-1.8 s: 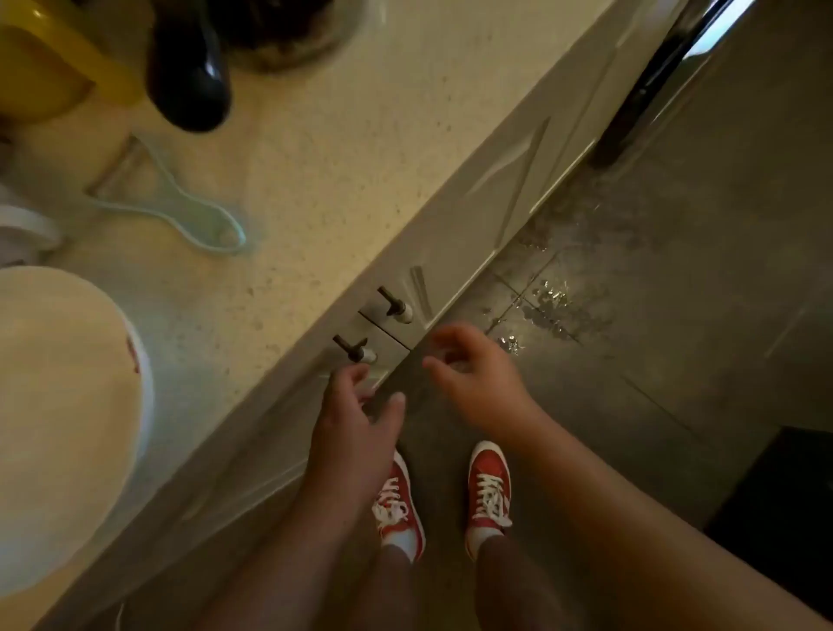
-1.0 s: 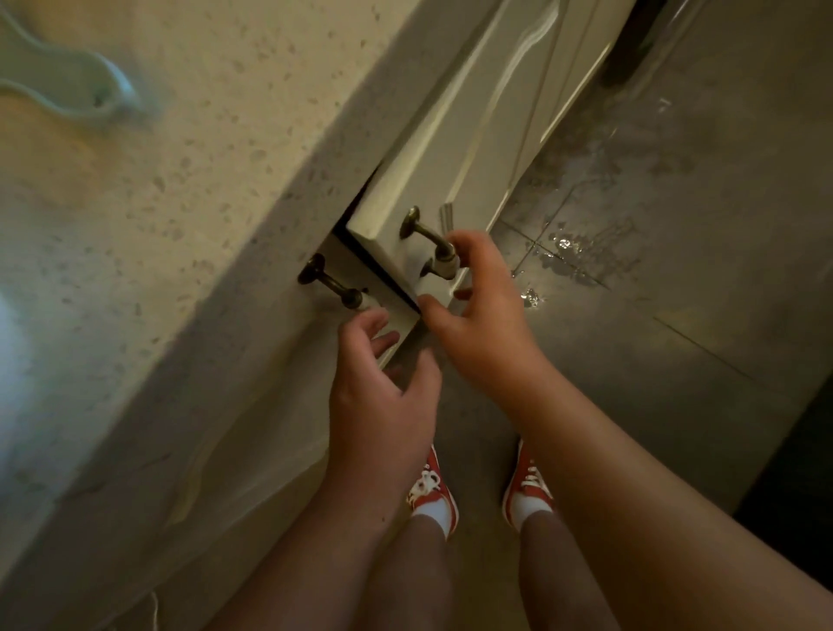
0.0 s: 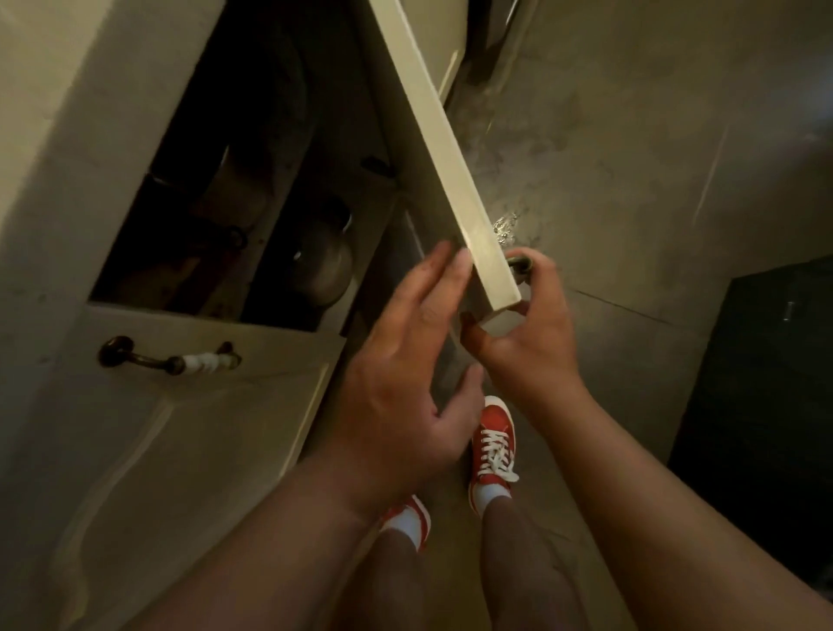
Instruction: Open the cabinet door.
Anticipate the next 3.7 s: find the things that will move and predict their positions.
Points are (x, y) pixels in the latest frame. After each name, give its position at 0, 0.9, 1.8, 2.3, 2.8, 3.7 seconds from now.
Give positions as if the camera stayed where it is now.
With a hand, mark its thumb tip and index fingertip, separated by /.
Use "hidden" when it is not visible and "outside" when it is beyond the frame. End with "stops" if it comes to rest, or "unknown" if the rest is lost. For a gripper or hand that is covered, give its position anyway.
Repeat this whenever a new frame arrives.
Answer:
white cabinet door with handle: (423, 169) (446, 88) (448, 114) (505, 102) stops
white cabinet door with handle: (182, 462) (182, 462) (182, 462) (182, 462) (182, 462) (194, 552)
left hand: (477, 358)/(460, 250) (646, 144)/(739, 0) (723, 27)/outside (463, 228)/(459, 218) (250, 339)/(184, 364) (347, 420)/(288, 446)
right hand: (453, 317)/(499, 255) (641, 152)/(657, 147) (667, 57)/(685, 36) (524, 239)/(520, 224) (330, 317)/(309, 299) (330, 389)/(291, 420)

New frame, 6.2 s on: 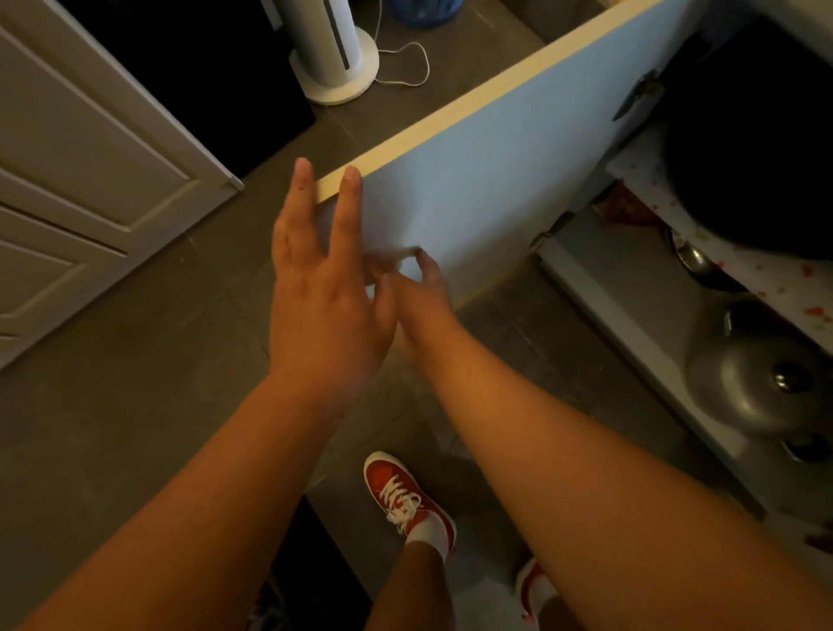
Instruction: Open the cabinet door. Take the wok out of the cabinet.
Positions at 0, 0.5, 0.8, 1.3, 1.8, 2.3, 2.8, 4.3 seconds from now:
white cabinet door with handle: (495, 182) (418, 178) stops
black wok with wooden handle: (761, 143) (761, 143) (761, 143) (760, 185) (745, 188) (751, 195) (791, 283) hidden
left hand: (390, 268)/(343, 175) (550, 375)/(536, 366) (720, 389)/(713, 394) outside (825, 301)/(822, 307) (794, 303)/(805, 315) (784, 445)/(804, 468) unknown
right hand: (369, 263)/(406, 248) (599, 345)/(607, 327) (774, 379)/(783, 353) outside (783, 350)/(787, 347) (749, 365)/(767, 369) (735, 512)/(750, 522) unknown

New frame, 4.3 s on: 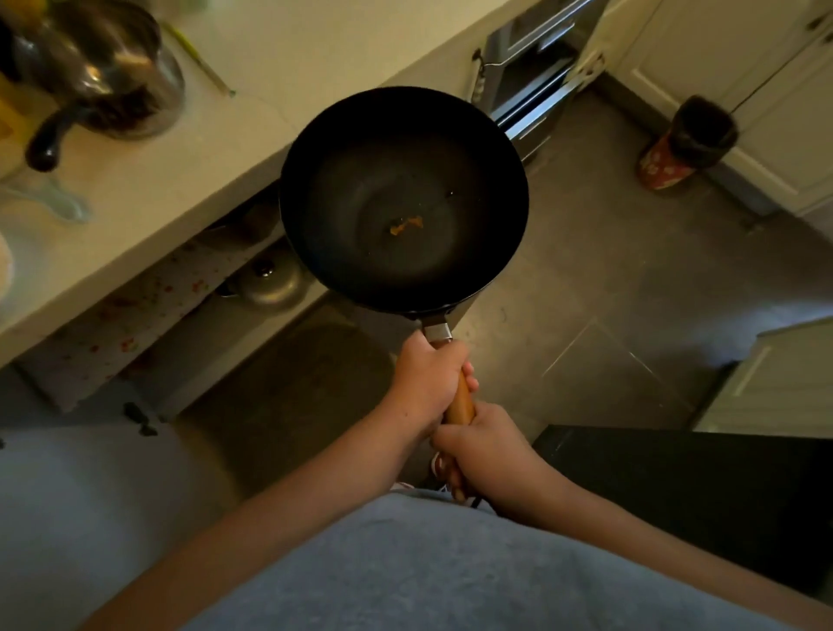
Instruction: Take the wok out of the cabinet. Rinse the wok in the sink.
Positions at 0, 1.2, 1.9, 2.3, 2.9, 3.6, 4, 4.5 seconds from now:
black wok with wooden handle: (404, 202) outside outside outside outside outside outside outside
left hand: (463, 352)/(463, 354) (716, 149)/(727, 145) outside outside outside outside outside outside
right hand: (433, 444)/(436, 439) (664, 178)/(676, 171) (816, 89)/(826, 80) (832, 23)/outside outside outside outside outside

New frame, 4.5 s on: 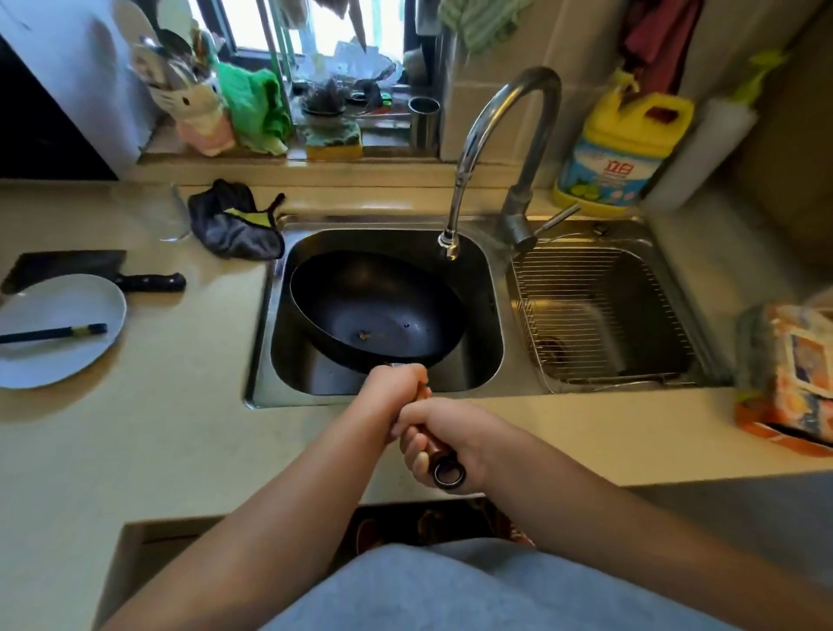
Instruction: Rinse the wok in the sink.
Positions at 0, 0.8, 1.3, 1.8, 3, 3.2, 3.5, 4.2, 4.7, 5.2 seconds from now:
black wok with wooden handle: (376, 310) (417, 298) (426, 308) (427, 308) (422, 307) (421, 307) (412, 292) (403, 275) (373, 254) (415, 268)
left hand: (421, 382)/(427, 388) (447, 355)/(448, 355) (449, 358)/(449, 357) (454, 354)/(455, 354) (473, 343)/(476, 353) (480, 350)/(486, 357) (492, 350)/(498, 358) (505, 344)/(505, 346) (482, 331)/(478, 332) (490, 333)/(484, 344)
right hand: (394, 436)/(400, 430) (510, 283)/(510, 300) (555, 207)/(550, 216) (557, 217)/(555, 219) (466, 360)/(470, 364) (477, 380)/(478, 378) (500, 392)/(489, 383) (528, 391)/(510, 377) (509, 383)/(489, 372) (518, 383)/(496, 373)

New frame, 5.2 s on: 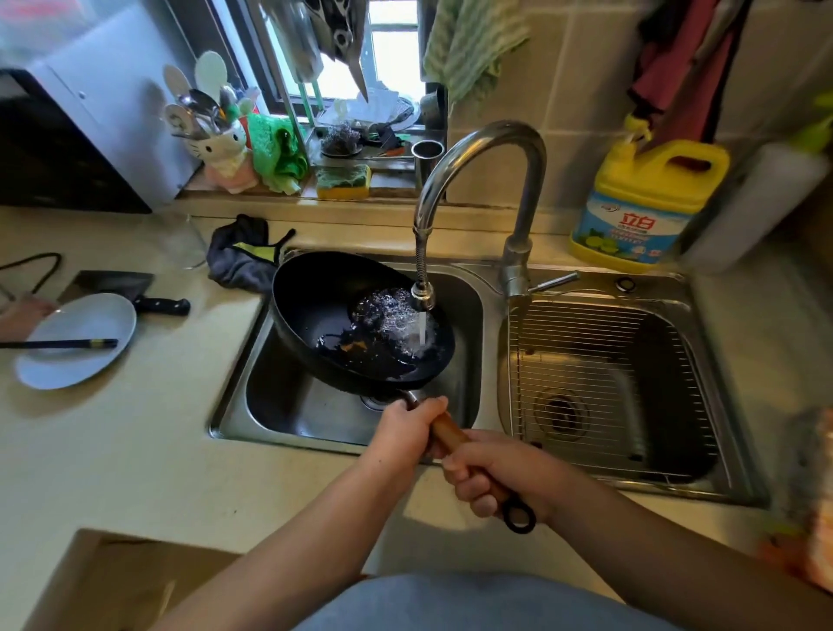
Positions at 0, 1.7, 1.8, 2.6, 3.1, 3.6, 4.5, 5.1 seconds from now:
black wok with wooden handle: (362, 323) (366, 344) (363, 341) (372, 324) (380, 319) (377, 330) (378, 361) (378, 343)
left hand: (444, 397)/(439, 408) (448, 368)/(453, 388) (450, 373)/(450, 391) (449, 344)/(452, 354) (447, 350)/(443, 362) (437, 359)/(437, 369) (472, 409)/(466, 424) (467, 398)/(466, 408)
right hand: (442, 466)/(426, 448) (449, 448)/(457, 449) (449, 453)/(450, 449) (427, 359)/(427, 370) (428, 370)/(432, 376) (422, 403)/(428, 396) (479, 495)/(457, 446) (466, 464)/(454, 448)

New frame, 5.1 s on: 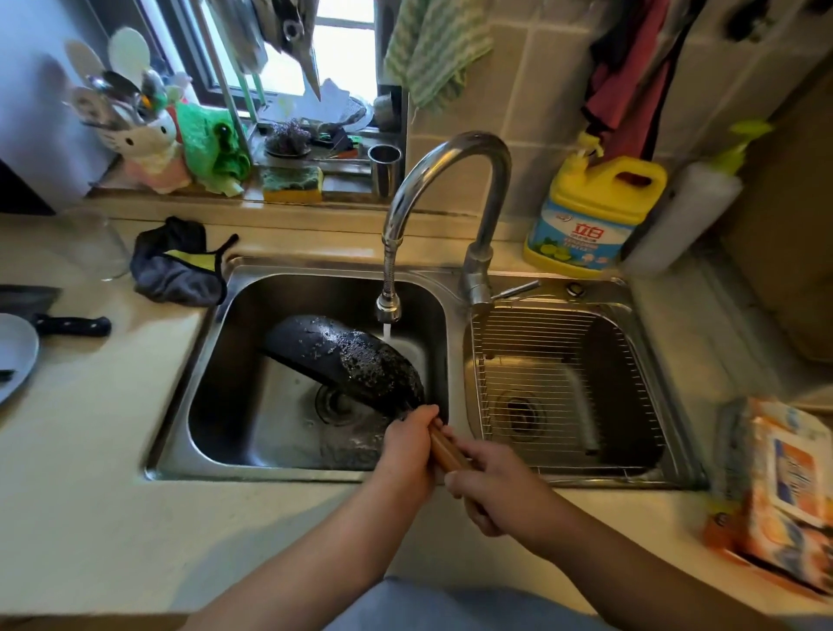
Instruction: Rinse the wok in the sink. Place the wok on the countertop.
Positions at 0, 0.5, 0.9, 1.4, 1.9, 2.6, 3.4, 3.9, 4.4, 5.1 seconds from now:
black wok with wooden handle: (346, 360) (350, 355) (356, 355) (348, 363) (309, 380) (252, 348) (195, 417) outside hidden hidden
left hand: (440, 412)/(441, 423) (422, 406)/(421, 407) (422, 406)/(423, 406) (416, 417)/(416, 418) (390, 440)/(397, 443) (357, 444)/(367, 454) (360, 496)/(359, 514) outside unknown
right hand: (450, 484)/(435, 468) (516, 301)/(512, 308) (522, 276)/(518, 282) (450, 343)/(451, 367) (378, 500)/(379, 506) (296, 586)/(303, 570) outside/(357, 610) outside unknown

